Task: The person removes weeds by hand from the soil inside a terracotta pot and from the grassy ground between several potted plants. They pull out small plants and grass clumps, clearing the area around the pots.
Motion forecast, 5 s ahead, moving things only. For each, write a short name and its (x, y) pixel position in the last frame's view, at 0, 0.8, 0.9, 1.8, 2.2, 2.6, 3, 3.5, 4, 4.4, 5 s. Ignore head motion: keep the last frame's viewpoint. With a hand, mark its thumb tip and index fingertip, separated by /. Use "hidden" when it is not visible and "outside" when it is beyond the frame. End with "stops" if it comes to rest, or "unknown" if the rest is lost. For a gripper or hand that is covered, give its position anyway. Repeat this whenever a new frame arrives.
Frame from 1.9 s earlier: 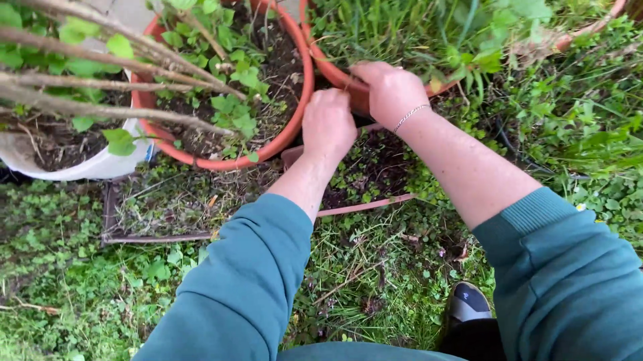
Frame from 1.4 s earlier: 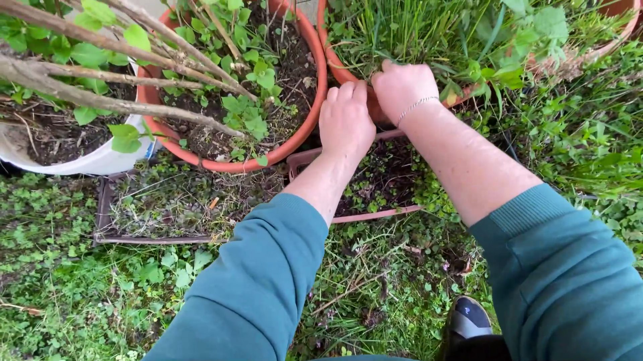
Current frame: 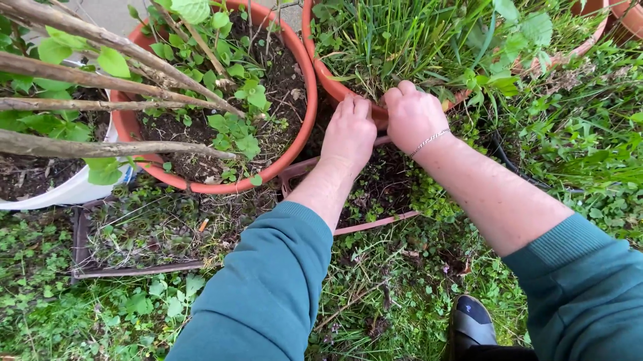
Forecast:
tuft of green grass: hidden hidden hidden hidden hidden hidden hidden hidden hidden (403, 41) (401, 58)
left hand: (366, 119)/(365, 103) (366, 120)/(367, 114) (367, 113)/(370, 111) (368, 113)/(367, 106) (366, 104)/(367, 94) (366, 101)/(366, 100) (367, 101)/(368, 104) (354, 98)/(359, 98) (359, 94)/(358, 93) stops
right hand: (393, 113)/(393, 107) (395, 85)/(399, 60) (395, 86)/(401, 71) (369, 75)/(376, 62) (384, 80)/(389, 77) (378, 87)/(397, 98) (395, 99)/(415, 116) (396, 200)/(420, 192) (374, 65)/(380, 30) (391, 85)/(396, 93) (400, 83)/(410, 90)

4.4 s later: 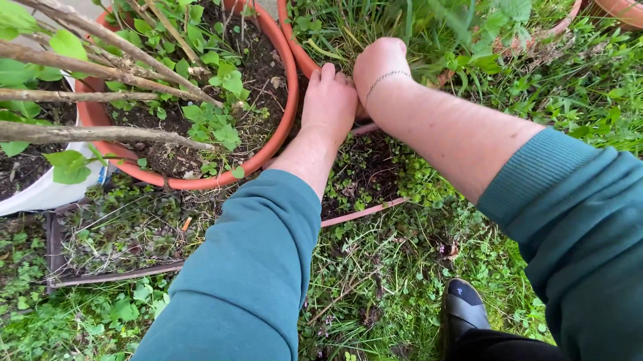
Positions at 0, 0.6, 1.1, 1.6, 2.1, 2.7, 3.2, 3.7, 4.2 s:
tuft of green grass: (387, 35) (385, 53) (376, 68) (379, 65) (380, 69) (380, 77) (382, 75) (366, 124) hidden
right hand: (377, 81)/(382, 89) (386, 79)/(396, 86) (387, 77)/(387, 91) (385, 79)/(392, 92) (389, 87)/(402, 99) (389, 87)/(398, 104) (396, 95)/(397, 100) (367, 133)/(379, 162) (385, 150)/(394, 151)

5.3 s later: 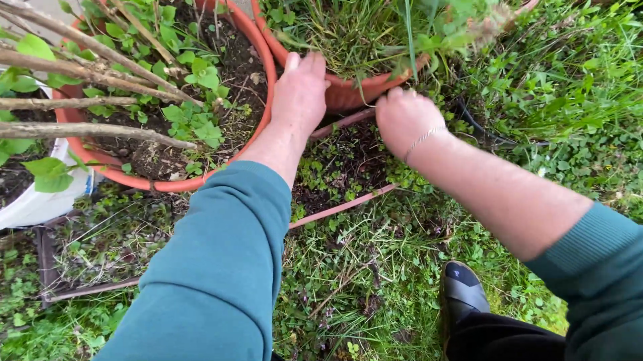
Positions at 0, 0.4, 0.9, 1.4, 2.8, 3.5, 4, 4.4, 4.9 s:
handful of grass and leafy weeds: hidden hidden hidden hidden outside outside (394, 7) (387, 25) (397, 32)
left hand: (328, 84)/(322, 62) (310, 83)/(313, 65) (307, 84)/(307, 58) (307, 85)/(308, 59) (318, 88)/(315, 63) (318, 89)/(314, 61) (317, 92)/(315, 66) (316, 92)/(316, 66) (319, 86)/(317, 61)
right hand: (392, 115)/(388, 108) (307, 70)/(304, 56) (310, 61)/(317, 31) (321, 61)/(337, 41) (321, 45)/(338, 35) (327, 53)/(354, 49) (344, 53)/(366, 47) (331, 71)/(356, 43) (353, 52)/(363, 32)

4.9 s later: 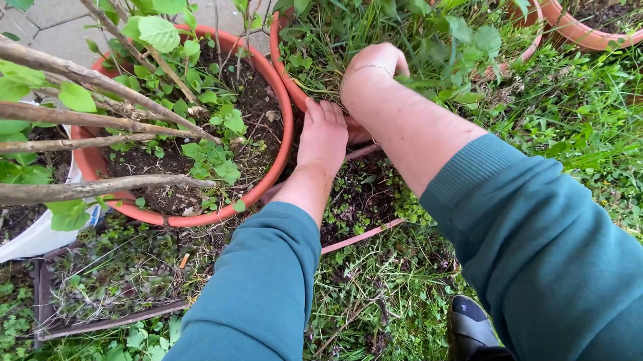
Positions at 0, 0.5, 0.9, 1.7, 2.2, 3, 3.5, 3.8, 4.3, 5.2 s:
handful of grass and leafy weeds: (410, 80) (418, 97) (369, 104) (373, 107) (376, 108) (412, 130) (394, 212) (391, 266) (399, 277) hidden
right hand: (370, 98)/(379, 80) (379, 99)/(383, 102) (388, 117)/(397, 128) (382, 128)/(388, 134) (385, 127)/(392, 134) (415, 124)/(424, 162) (412, 195)/(424, 227) (414, 277)/(396, 250) (452, 221)/(447, 221) (369, 255)/(377, 264)

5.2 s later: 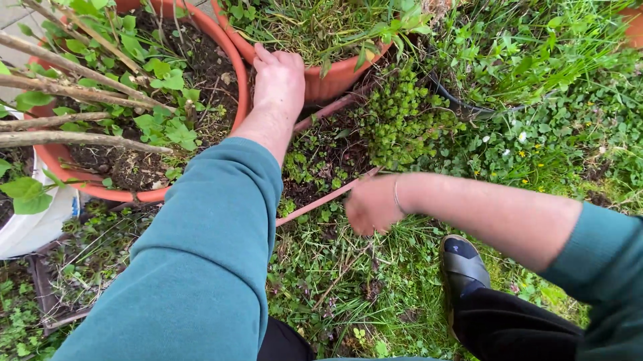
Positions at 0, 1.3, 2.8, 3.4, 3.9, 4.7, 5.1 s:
left hand: (292, 76)/(284, 56) (289, 77)/(282, 60) (289, 74)/(282, 56) (289, 70)/(283, 51) (291, 64)/(284, 48) (448, 142)/(441, 137) (474, 126)/(469, 116)
right hand: (349, 208)/(358, 215) (353, 64)/(350, 51) (321, 49)/(324, 59) (394, 192)/(402, 183) (501, 156)/(546, 182) (535, 93)/(538, 91) (491, 88)/(472, 73)

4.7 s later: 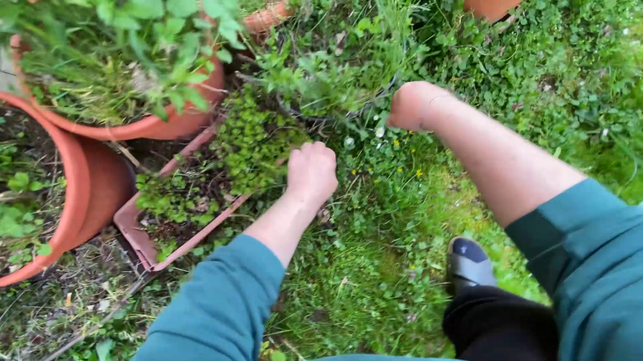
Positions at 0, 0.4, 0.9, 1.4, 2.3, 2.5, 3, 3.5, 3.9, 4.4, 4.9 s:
bunch of long grass blades: hidden (372, 53) (372, 53) (372, 53) (372, 53) (372, 53) (369, 61) (372, 76) (369, 91) (363, 72) (361, 47)
left hand: (328, 166)/(322, 163) (353, 151)/(348, 142) (354, 151)/(356, 135) (345, 151)/(342, 133) (346, 144)/(341, 132) (343, 140)/(340, 137) (339, 137)/(342, 140) (337, 135)/(339, 137) (338, 136)/(340, 136) (331, 137)/(334, 139) (331, 139)/(335, 137)
right hand: (387, 122)/(395, 119) (358, 119)/(344, 108) (366, 107)/(369, 106) (366, 115)/(371, 115) (409, 151)/(424, 148) (392, 139)/(397, 140) (363, 102)/(371, 106) (371, 113)/(380, 119) (374, 124)/(388, 128) (362, 110)/(363, 108) (353, 84)/(360, 91)

